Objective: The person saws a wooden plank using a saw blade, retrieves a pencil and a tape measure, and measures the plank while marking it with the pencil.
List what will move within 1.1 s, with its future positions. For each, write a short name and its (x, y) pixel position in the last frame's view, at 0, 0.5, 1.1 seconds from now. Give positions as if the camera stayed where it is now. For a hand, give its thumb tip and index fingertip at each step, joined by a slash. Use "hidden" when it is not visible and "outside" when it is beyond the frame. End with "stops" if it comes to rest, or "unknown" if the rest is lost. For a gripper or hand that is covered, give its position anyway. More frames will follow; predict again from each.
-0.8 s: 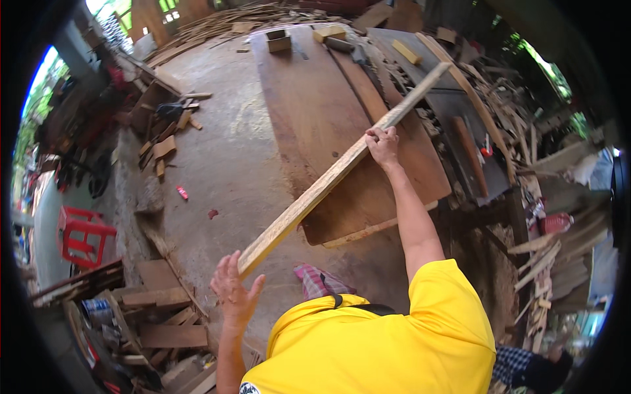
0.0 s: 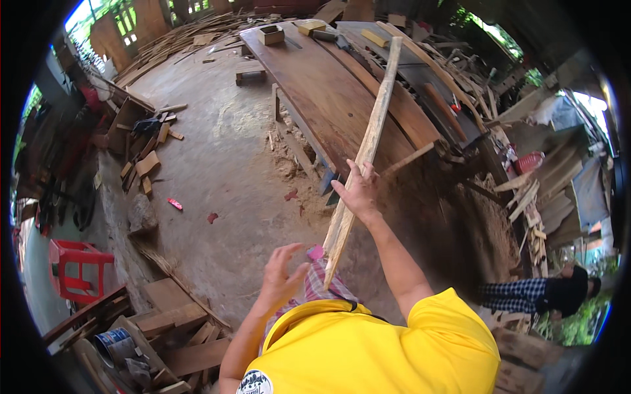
long pale wooden plank: (369, 148) (383, 150) (239, 41)
left hand: (306, 266)/(299, 245) (184, 249)/(192, 253) (71, 172)/(83, 156)
right hand: (338, 183)/(352, 161) (368, 206)/(374, 186) (132, 127)/(126, 144)

